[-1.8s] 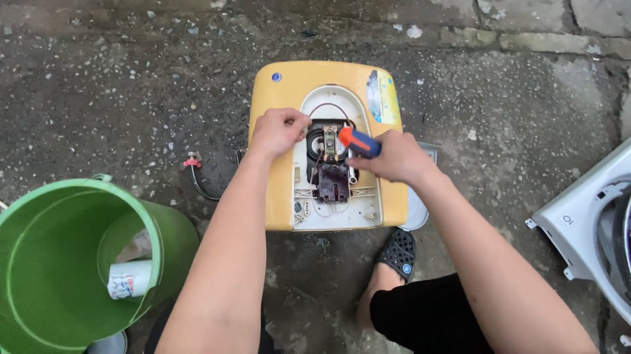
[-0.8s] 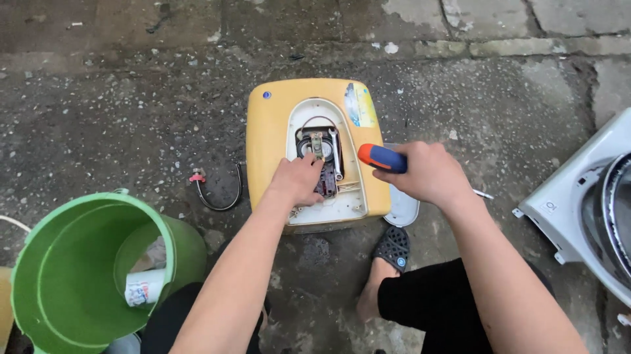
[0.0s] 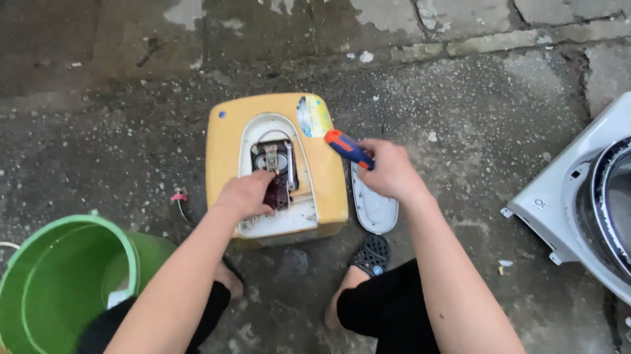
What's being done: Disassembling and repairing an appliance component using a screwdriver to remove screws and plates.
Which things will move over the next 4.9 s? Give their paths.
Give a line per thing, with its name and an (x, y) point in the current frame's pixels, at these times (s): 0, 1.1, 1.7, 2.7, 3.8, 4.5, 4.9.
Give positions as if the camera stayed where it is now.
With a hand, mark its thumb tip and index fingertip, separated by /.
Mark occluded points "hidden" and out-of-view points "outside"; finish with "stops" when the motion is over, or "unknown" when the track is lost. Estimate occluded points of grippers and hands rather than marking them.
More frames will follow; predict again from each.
orange and blue screwdriver: (355, 153) (300, 117) (319, 145) stops
left hand: (273, 215)/(274, 175) (243, 123)/(248, 123) (259, 156)/(263, 154) (269, 157)/(271, 152) stops
right hand: (357, 170)/(356, 147) (302, 133)/(309, 118) (306, 175)/(329, 154) (309, 174)/(322, 161) stops

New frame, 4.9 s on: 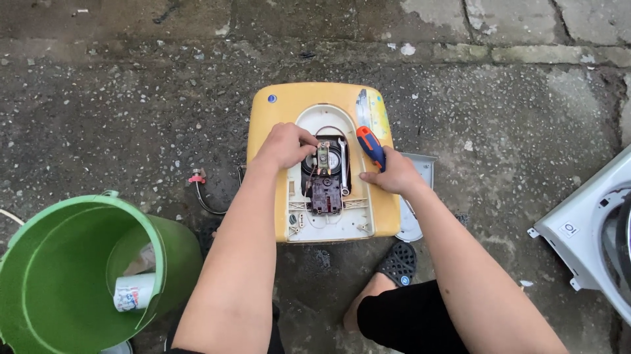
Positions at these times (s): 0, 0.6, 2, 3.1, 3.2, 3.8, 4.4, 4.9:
orange and blue screwdriver: (373, 149) (373, 149) (372, 149) (372, 149) (373, 149) (324, 126) (445, 178) (423, 217)
left hand: (313, 149)/(318, 144) (310, 152)/(316, 148) (312, 151)/(317, 147) (311, 153)/(314, 149) (311, 153)/(315, 150) (317, 151)/(308, 135) stops
right hand: (362, 177)/(375, 164) (362, 177)/(374, 164) (361, 177)/(375, 163) (361, 177)/(374, 163) (362, 177)/(375, 163) (318, 149)/(331, 144) (436, 183)/(446, 192) (419, 225)/(427, 230)

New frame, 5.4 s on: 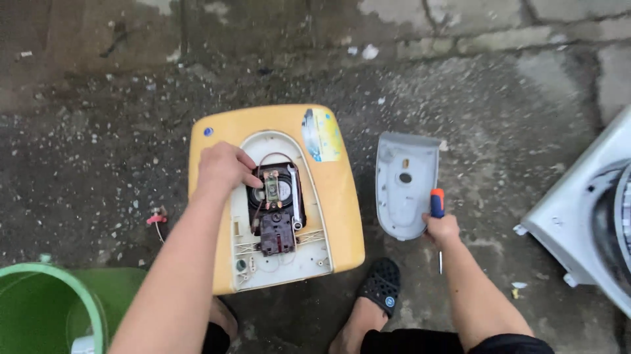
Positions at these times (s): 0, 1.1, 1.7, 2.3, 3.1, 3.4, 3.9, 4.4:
orange and blue screwdriver: (438, 214) (309, 171) (279, 173) (264, 152) (122, 205) (123, 203) (118, 192) (102, 204)
grey plastic cover plate: (406, 185) (253, 157) (252, 151) (248, 151) (237, 161) stops
small metal screw: hidden hidden hidden hidden (294, 182) (295, 189) (297, 190) (280, 204)
left hand: (256, 187)/(252, 169) (234, 187)/(227, 170) (228, 186)/(223, 170) (224, 188)/(217, 170) (93, 202)/(20, 173) (94, 199)/(6, 169) (79, 186)/(15, 147) (78, 197)/(8, 159)
right hand: (424, 216)/(429, 222) (299, 189)/(310, 194) (289, 181)/(279, 163) (278, 164)/(272, 146) (307, 191)/(292, 158) (310, 202)/(291, 167) (312, 196)/(289, 169) (292, 210)/(272, 177)

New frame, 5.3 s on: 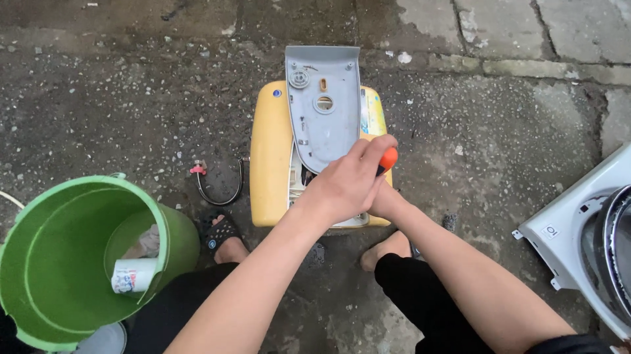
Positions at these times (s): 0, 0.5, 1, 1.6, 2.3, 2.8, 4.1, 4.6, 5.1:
orange and blue screwdriver: (385, 161) (386, 158) (375, 161) (377, 161) (365, 168) stops
left hand: (378, 177)/(394, 142) (379, 175)/(393, 142) (372, 175)/(385, 144) (384, 169)/(396, 152) (391, 168)/(398, 156) (377, 160)/(390, 147) (375, 163)/(394, 151) (379, 161)/(395, 152) (382, 166)/(393, 149)
right hand: (344, 196)/(341, 182) (339, 205)/(339, 190) (334, 216)/(340, 200) (303, 225)/(317, 213) (342, 210)/(344, 209) (341, 206)/(342, 202) (334, 202)/(331, 188) (341, 202)/(338, 185) (349, 205)/(346, 191)

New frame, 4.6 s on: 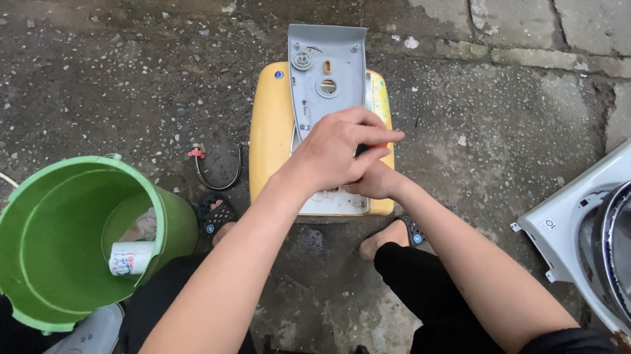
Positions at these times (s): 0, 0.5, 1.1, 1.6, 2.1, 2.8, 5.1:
right hand: (342, 189)/(340, 172) (351, 193)/(347, 179) (360, 162)/(371, 121) (351, 169)/(358, 118) (367, 168)/(368, 113) (341, 179)/(345, 164) unknown

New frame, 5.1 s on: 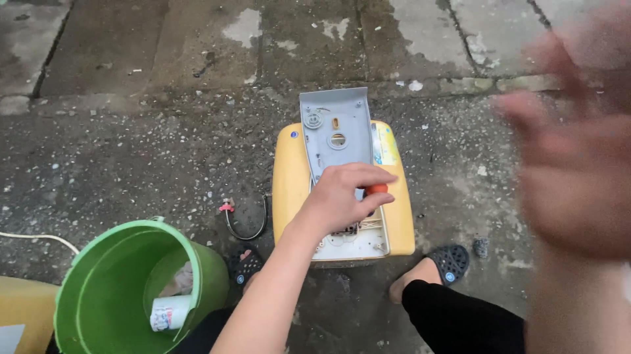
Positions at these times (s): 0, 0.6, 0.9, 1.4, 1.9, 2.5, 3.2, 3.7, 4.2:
orange and blue screwdriver: (375, 192) (382, 194) (382, 195) (376, 190) (378, 194) (383, 194) (383, 195) (386, 195) (389, 198)
left hand: (389, 197)/(394, 181) (389, 204)/(399, 183) (389, 203)/(400, 184) (382, 196)/(393, 177) (386, 201)/(399, 185) (400, 203)/(404, 185) (397, 199)/(408, 182) (398, 209)/(412, 179) (399, 209)/(412, 184)

